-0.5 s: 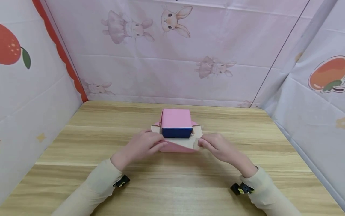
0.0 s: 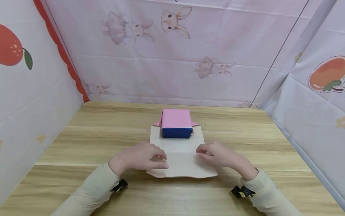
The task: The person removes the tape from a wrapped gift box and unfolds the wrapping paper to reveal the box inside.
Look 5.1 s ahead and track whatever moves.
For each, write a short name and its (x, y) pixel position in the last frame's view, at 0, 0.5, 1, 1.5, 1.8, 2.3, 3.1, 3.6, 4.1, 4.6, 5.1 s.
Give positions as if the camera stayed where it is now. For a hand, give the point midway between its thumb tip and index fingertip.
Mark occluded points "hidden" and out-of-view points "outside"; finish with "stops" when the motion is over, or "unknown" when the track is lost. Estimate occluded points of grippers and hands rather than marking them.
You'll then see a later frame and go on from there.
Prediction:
left hand: (164, 163) (168, 161) (171, 159) (157, 156) (154, 154) (156, 148) (158, 130) (160, 108) (159, 105) (159, 112) (157, 113)
right hand: (194, 154) (183, 159) (179, 161) (194, 158) (196, 159) (193, 151) (190, 132) (191, 113) (191, 107) (188, 113) (187, 115)

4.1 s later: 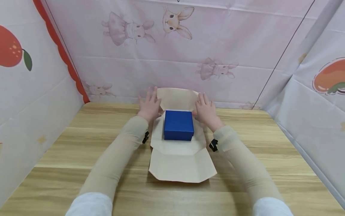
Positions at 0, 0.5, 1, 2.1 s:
left hand: (160, 106) (160, 113) (158, 114) (157, 114)
right hand: (192, 109) (189, 115) (188, 117) (193, 118)

